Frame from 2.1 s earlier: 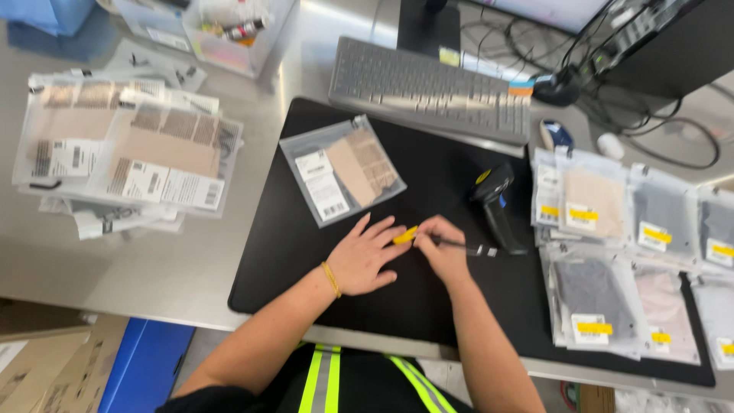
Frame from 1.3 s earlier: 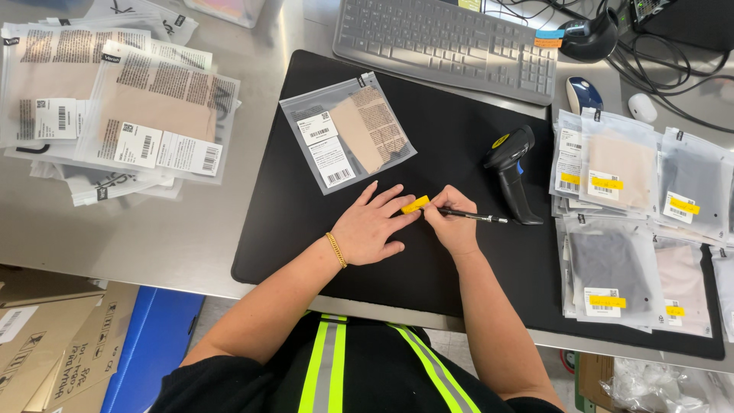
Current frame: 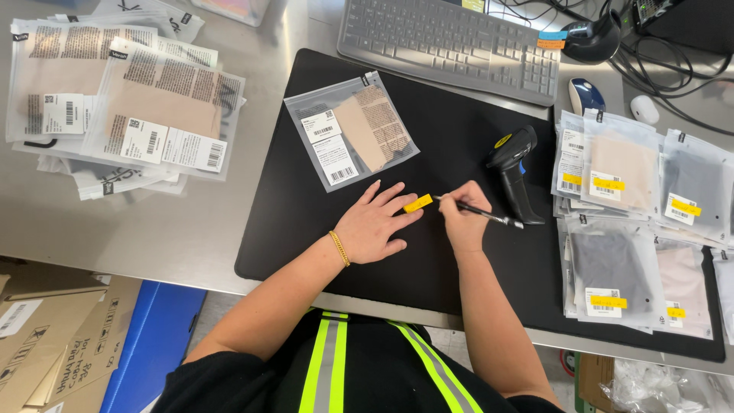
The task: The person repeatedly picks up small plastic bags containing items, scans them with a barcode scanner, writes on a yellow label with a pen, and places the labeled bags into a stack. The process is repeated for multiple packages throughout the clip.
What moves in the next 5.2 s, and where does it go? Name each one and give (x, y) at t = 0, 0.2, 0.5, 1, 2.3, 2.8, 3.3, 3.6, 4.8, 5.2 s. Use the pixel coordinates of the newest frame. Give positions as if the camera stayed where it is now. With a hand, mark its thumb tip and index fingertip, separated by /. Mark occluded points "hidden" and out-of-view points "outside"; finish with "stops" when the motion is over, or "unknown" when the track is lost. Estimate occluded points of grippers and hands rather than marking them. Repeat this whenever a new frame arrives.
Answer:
black pen: (479, 212) (473, 225) (467, 222) (401, 159) outside outside (598, 172) (497, 173) (438, 207) (473, 186)
black barcode scanner: (514, 170) (514, 170) (514, 170) (514, 170) (514, 170) (514, 170) (514, 170) (508, 156) (396, 198) (476, 165)
clear bag with beige item: (352, 131) (352, 131) (352, 131) (352, 131) (732, 132) outside hidden hidden hidden outside
clear bag with beige item: (167, 110) (167, 110) (167, 110) (167, 110) (167, 110) (167, 110) (167, 110) (159, 97) (329, 122) (329, 122)
yellow sticky label: (417, 203) (417, 203) (418, 202) (356, 160) (678, 177) (712, 232) hidden hidden hidden hidden
left hand: (402, 248)/(420, 214) (402, 247)/(419, 213) (403, 248)/(419, 212) (398, 237)/(398, 202) (346, 192)/(330, 160) (355, 175)/(336, 146) (198, 140)/(119, 113) (133, 114)/(101, 87) (330, 223)/(336, 195) (385, 248)/(400, 212)
right hand: (444, 194)/(449, 199) (452, 191)/(445, 188) (445, 190)/(438, 191) (371, 148)/(383, 140) outside outside (572, 163)/(601, 158) (480, 179)/(511, 168) (403, 200)/(418, 199) (457, 179)/(486, 178)

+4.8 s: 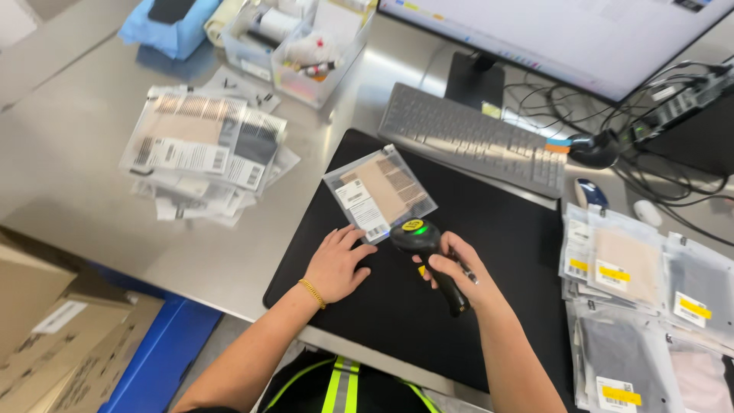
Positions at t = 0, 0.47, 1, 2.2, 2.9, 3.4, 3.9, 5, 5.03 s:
black pen: (464, 268) (497, 255) (480, 277) (477, 270) (476, 271) (483, 272) (475, 274) (484, 271) (483, 271)
black barcode scanner: (429, 255) (499, 236) (506, 237) stops
left hand: (367, 273)/(375, 249) (413, 303)/(430, 271) stops
right hand: (434, 259)/(447, 259) (482, 248)/(509, 249) (441, 262)/(443, 260) (439, 259)/(445, 264) (452, 249)/(454, 250) (443, 262)/(447, 265) (439, 263)/(445, 267) (448, 260)/(453, 264) (448, 260)/(453, 264)

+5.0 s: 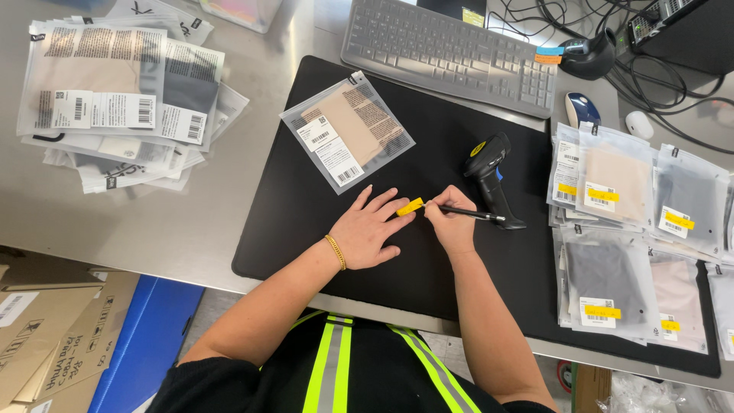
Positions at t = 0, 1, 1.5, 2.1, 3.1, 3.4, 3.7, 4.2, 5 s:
black pen: (467, 212) (440, 224) (376, 160) (377, 135) (724, 358) (632, 337) (662, 316) (495, 214) (504, 197)
black barcode scanner: (491, 176) (491, 176) (491, 176) (491, 176) (491, 176) (491, 176) (491, 176) (502, 173) (505, 172)
clear bag with beige item: (347, 132) (347, 132) (347, 132) (325, 127) (648, 283) (602, 262) (627, 295) stops
clear bag with beige item: (94, 80) (94, 80) (94, 80) (94, 80) (94, 80) (94, 80) (94, 80) (119, 86) (344, 157)
yellow sticky label: (409, 206) (409, 207) (349, 161) (327, 167) (600, 312) (558, 283) (602, 313) stops
left hand: (396, 253)/(412, 215) (398, 255)/(412, 215) (376, 209)/(360, 174) (368, 205)/(352, 177) (331, 191)/(323, 166) (345, 187)/(338, 161) (379, 203)/(374, 172) (216, 125)/(147, 86) (388, 267)/(392, 227)
right hand: (430, 204)/(436, 208) (421, 203)/(429, 203) (367, 151)/(378, 145) (371, 132)/(395, 118) (690, 302)/(713, 323) (628, 302)/(643, 322) (667, 294)/(695, 317) (479, 212)/(502, 214) (490, 195)/(513, 187)

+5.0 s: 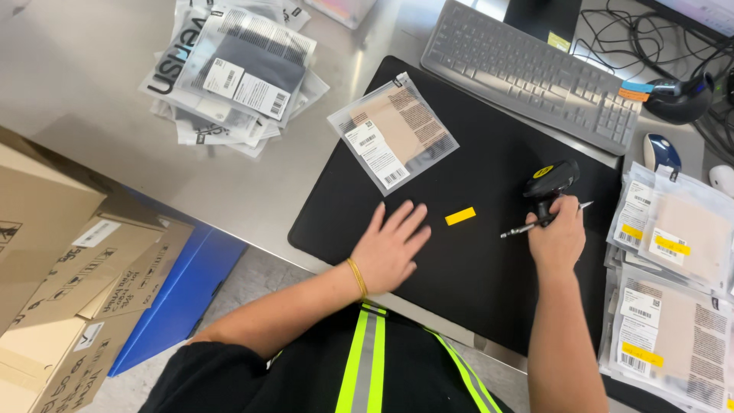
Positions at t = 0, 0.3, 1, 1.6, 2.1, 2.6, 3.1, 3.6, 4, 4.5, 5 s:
black pen: (544, 221) (474, 222) (528, 241) (500, 248) (505, 291) (663, 377) outside (681, 372) (708, 384) (610, 302) (529, 234)
black barcode scanner: (548, 195) (434, 202) (538, 217) (541, 217) (541, 217) (541, 217) (541, 217) (541, 217) (541, 217) (541, 217) (527, 201)
clear bag with beige item: (671, 338) (671, 338) (671, 338) (671, 338) (671, 338) (640, 357) outside (673, 347) (665, 343) stops
clear bag with beige item: (393, 134) (393, 134) (393, 134) (393, 134) (401, 141) (409, 146) (633, 324) hidden hidden hidden hidden
clear bag with dark gray item: (252, 67) (252, 67) (252, 67) (252, 67) (252, 67) (252, 67) (252, 67) (252, 67) (252, 67) (252, 67) (223, 75)
yellow sticky label: (642, 354) (642, 354) (642, 354) (642, 354) (642, 354) (607, 369) outside (617, 356) (644, 372) stops
left hand: (411, 266)/(422, 227) (416, 278)/(434, 241) (421, 281)/(442, 250) (419, 270)/(440, 237) (376, 154)/(326, 91) (379, 128)/(372, 108) (574, 271)/(578, 257) (594, 302)/(567, 273) (592, 303)/(577, 271) (386, 196)/(385, 167) (218, 101)/(153, 74)
right hand: (529, 217)/(554, 212) (448, 211)/(461, 210) (521, 236)/(545, 233) (469, 224)/(452, 228) (500, 253)/(501, 254) (654, 369)/(696, 389) outside (680, 355)/(707, 373) (705, 369)/(724, 384) (597, 290)/(619, 292) (507, 232)/(542, 228)

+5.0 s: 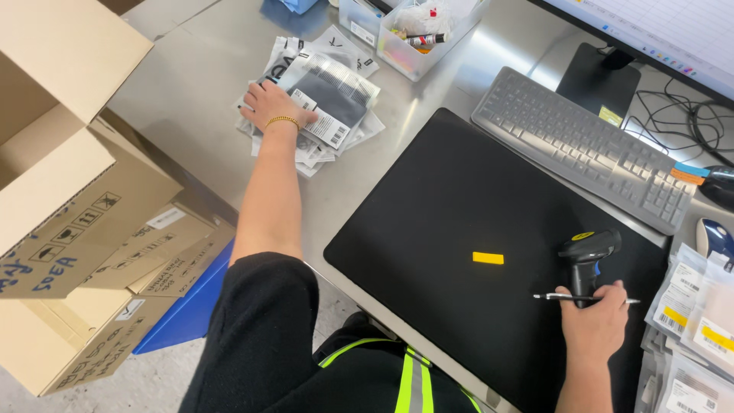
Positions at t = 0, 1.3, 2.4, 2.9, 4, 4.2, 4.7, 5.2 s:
black pen: (583, 298) (538, 306) (552, 305) (542, 301) (543, 297) (543, 297) (551, 299) (550, 299)
black barcode scanner: (586, 264) (524, 264) (610, 286) stops
clear bag with dark gray item: (327, 101) (464, 181) stops
left hand: (314, 121)/(269, 92) (430, 272)/(445, 252) (466, 305)/(492, 279) stops
right hand: (559, 291)/(599, 295) (515, 278)/(541, 283) (509, 278)/(512, 282) (505, 277)/(508, 283) (524, 268)/(526, 274) (520, 266)/(520, 263) (513, 275)/(519, 281) (511, 275)/(517, 281)

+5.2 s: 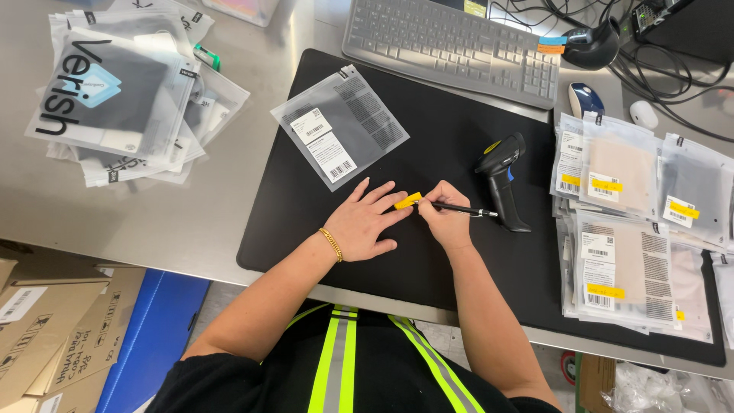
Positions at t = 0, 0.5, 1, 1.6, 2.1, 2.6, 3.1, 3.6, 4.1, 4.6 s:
black pen: (461, 209) (463, 208) (464, 223) (450, 226) (454, 215) (452, 222) (435, 228) (370, 153) (369, 137) (724, 199)
clear bag with dark gray item: (339, 127) (339, 127) (339, 127) (339, 127) (339, 127) (339, 127) (339, 127) (339, 127) (327, 125) (691, 122)
yellow sticky label: (407, 201) (407, 201) (407, 201) (407, 201) (407, 201) (407, 201) (406, 205) (344, 157) (329, 168) (621, 159)
right hand: (422, 201)/(429, 205) (425, 198)/(432, 203) (444, 189)/(438, 185) (437, 195)/(425, 195) (447, 186)/(444, 190) (443, 191)/(438, 198) (418, 201)/(434, 202) (354, 147)/(371, 138) (368, 125)/(384, 110) (712, 163)/outside

